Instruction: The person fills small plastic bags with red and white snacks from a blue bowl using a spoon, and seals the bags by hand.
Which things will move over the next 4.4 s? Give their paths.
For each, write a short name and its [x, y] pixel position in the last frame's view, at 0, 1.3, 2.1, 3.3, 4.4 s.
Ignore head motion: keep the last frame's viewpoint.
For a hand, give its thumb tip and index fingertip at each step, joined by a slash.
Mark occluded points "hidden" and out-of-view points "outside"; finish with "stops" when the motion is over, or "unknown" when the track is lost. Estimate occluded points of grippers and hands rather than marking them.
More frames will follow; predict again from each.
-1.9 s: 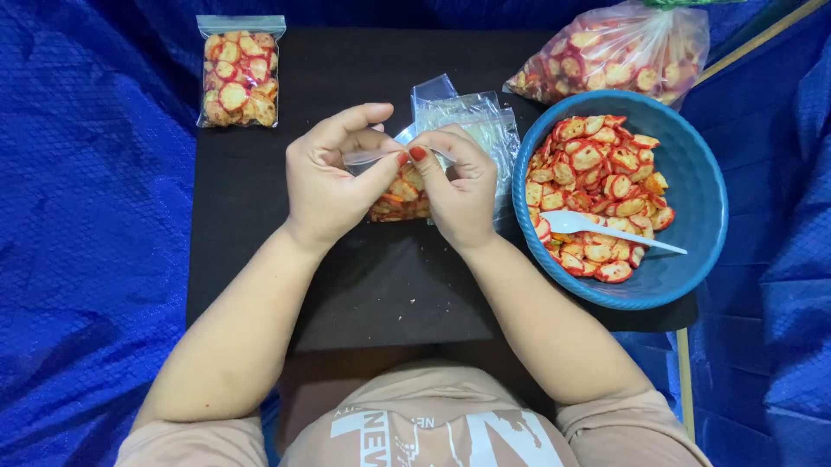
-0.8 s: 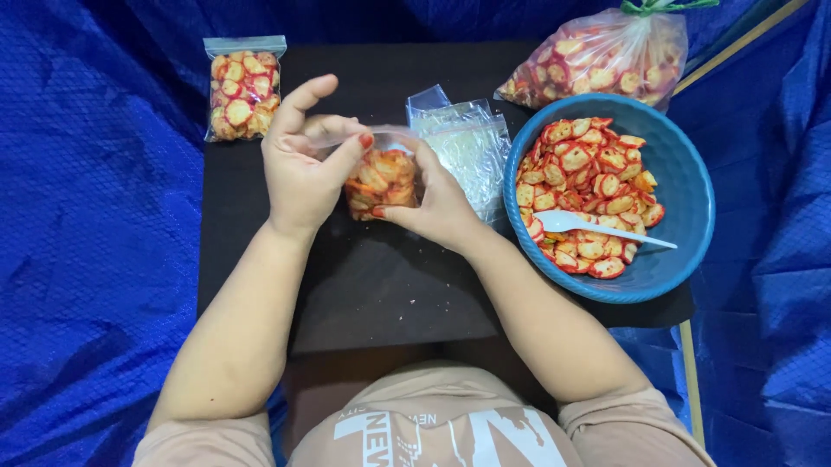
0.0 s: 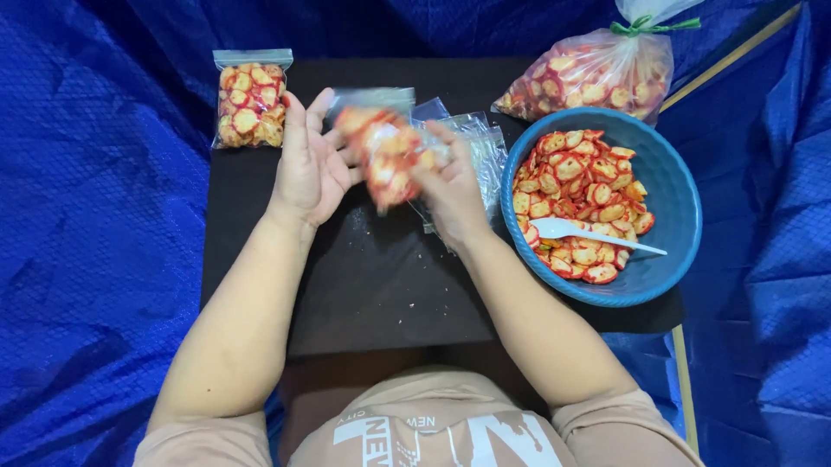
small zip bag filled with snacks: [382, 148] [397, 160] [392, 177] [398, 143] [378, 156]
left hand: [284, 101]/[330, 93] [398, 157]/[391, 124] [373, 140]/[368, 131] [328, 114]/[346, 96] [386, 160]/[369, 114]
right hand: [409, 171]/[427, 127] [402, 169]/[409, 138] [386, 184]/[396, 169] [406, 172]/[407, 148] [405, 161]/[397, 159]

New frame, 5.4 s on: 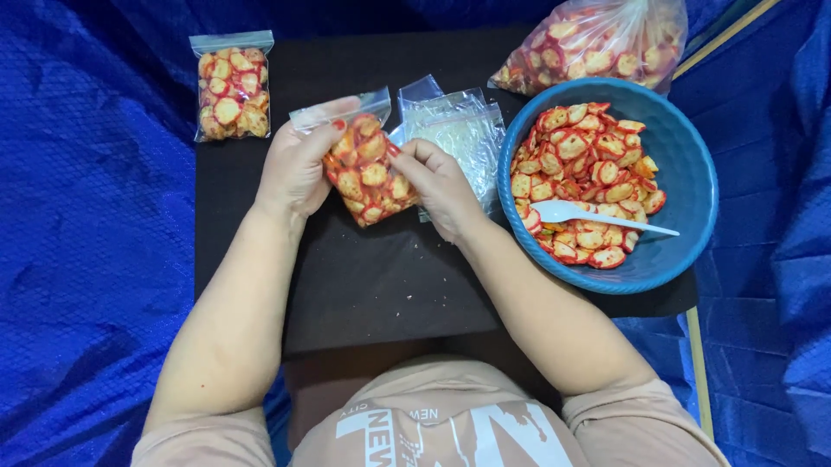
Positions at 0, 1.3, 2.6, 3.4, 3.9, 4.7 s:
small zip bag filled with snacks: [360, 161] [363, 113] [373, 124] [325, 89] [316, 83] [308, 82]
left hand: [348, 123]/[353, 102] [369, 145]/[354, 100] [384, 179]/[370, 113] [323, 118]/[255, 58] [360, 145]/[343, 107] [343, 113]/[355, 126]
right hand: [394, 154]/[394, 166] [382, 173]/[398, 143] [404, 140]/[402, 134] [386, 159]/[392, 126] [377, 167]/[383, 138] [379, 170]/[381, 148]

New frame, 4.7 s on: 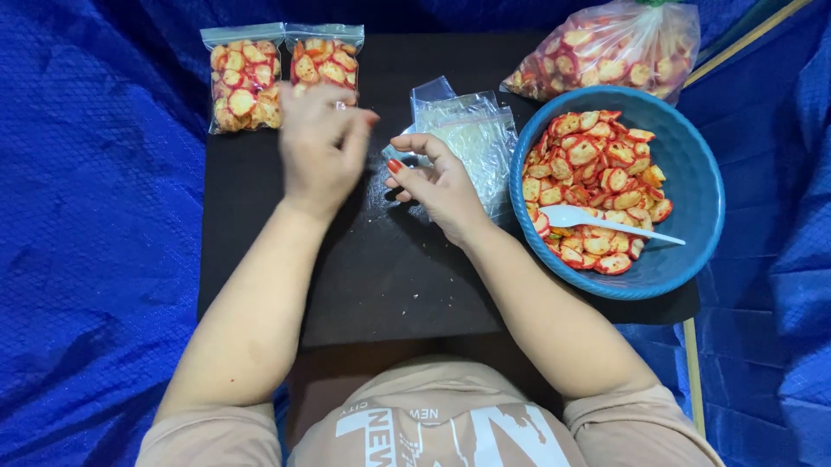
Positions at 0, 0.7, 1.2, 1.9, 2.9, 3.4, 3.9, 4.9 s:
small zip bag filled with snacks: [244, 79] [246, 74] [247, 71] [253, 72] [254, 96] stops
empty clear zip bag: hidden hidden hidden hidden [424, 176] [425, 177] [451, 137] [477, 293]
left hand: [361, 110]/[372, 123] [276, 103]/[233, 72] [256, 103]/[227, 76] [312, 110]/[301, 70] [389, 164]/[395, 152] [404, 161]/[407, 161] [397, 155]/[408, 165] [450, 195]/[460, 151]
right hand: [393, 168]/[395, 147] [390, 171]/[389, 155] [388, 172]/[387, 158] [387, 175]/[388, 163] [416, 181]/[416, 182] [415, 171]/[409, 155] [422, 158]/[410, 147] [542, 329]/[511, 323]

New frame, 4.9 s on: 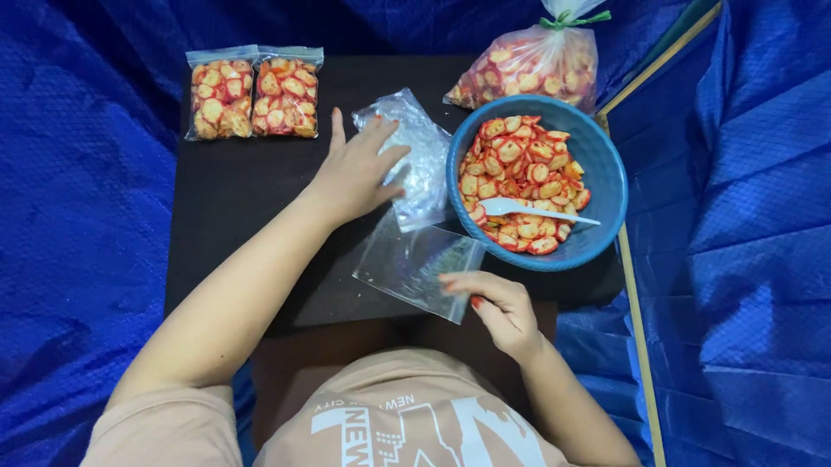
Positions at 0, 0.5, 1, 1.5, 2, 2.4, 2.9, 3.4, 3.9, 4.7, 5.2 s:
empty clear zip bag: [418, 266] [362, 239] [353, 240] [348, 235] [348, 234] [350, 236] [356, 247] [356, 245] [355, 246] [360, 243] [358, 224]
left hand: [401, 190]/[407, 151] [415, 321]/[404, 207] [409, 306]/[424, 202] [419, 289]/[403, 191] [416, 278]/[408, 198] [423, 286]/[423, 213] [424, 298]/[425, 210] [425, 291]/[425, 213] [420, 287]/[424, 215] [402, 276]/[413, 208] [297, 206]/[299, 208]
right hand: [474, 295]/[447, 290] [413, 267]/[399, 247] [411, 260]/[414, 221] [414, 255]/[404, 242] [410, 255]/[399, 245] [410, 259]/[402, 246] [410, 253]/[406, 250] [400, 267]/[406, 251] [394, 261]/[386, 257] [391, 276]/[405, 225] [393, 273]/[412, 221]

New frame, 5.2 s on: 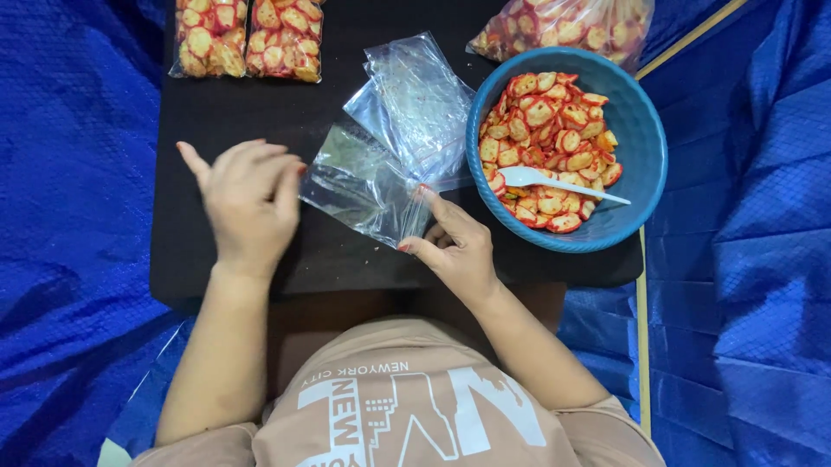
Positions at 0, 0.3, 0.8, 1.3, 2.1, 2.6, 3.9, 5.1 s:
empty clear zip bag: [365, 187] [365, 219] [359, 227] [354, 206] [405, 224] [406, 225] [439, 160] [444, 159]
white plastic spoon: [558, 183] [558, 183] [558, 183] [558, 183] [558, 183] [554, 182] [557, 156] [597, 156]
left hand: [297, 161]/[300, 165] [295, 166]/[294, 151] [291, 168]/[301, 183] [255, 150]/[239, 199] [437, 275]/[414, 184] [437, 287]/[408, 193] [452, 231]/[454, 113] [458, 219]/[454, 110]
right hand: [401, 243]/[425, 187] [394, 261]/[413, 201] [389, 272]/[404, 209] [396, 249]/[414, 192] [485, 263]/[475, 256] [573, 197]/[576, 185] [580, 170]/[575, 175] [627, 196]/[608, 178]

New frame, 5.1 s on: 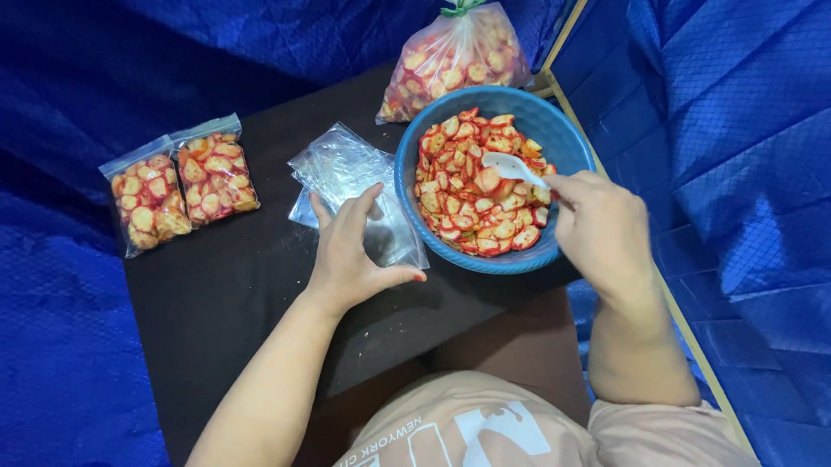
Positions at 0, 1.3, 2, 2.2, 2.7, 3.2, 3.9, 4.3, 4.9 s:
empty clear zip bag: [390, 231] [405, 238] stops
white plastic spoon: [522, 173] [502, 152] [508, 150] [509, 149] [526, 159] [541, 167] [553, 203] [511, 174] [501, 199]
loose red and white snacks: [482, 183] [478, 185] [474, 193] [480, 195] [477, 207] [482, 204] [476, 197] [471, 190] [468, 195]
left hand: [426, 277]/[379, 186] [433, 275]/[395, 192] [434, 276]/[398, 195] [434, 276]/[400, 194] [434, 277]/[399, 194] [433, 276]/[400, 197] [435, 274]/[402, 192] stops
right hand: [566, 194]/[543, 185] [532, 166]/[517, 166] [528, 179]/[508, 185] [555, 140]/[527, 148] [519, 166]/[493, 169] [588, 171]/[570, 171] [585, 188]/[586, 202] [538, 175]/[526, 174] [520, 194]/[507, 196]

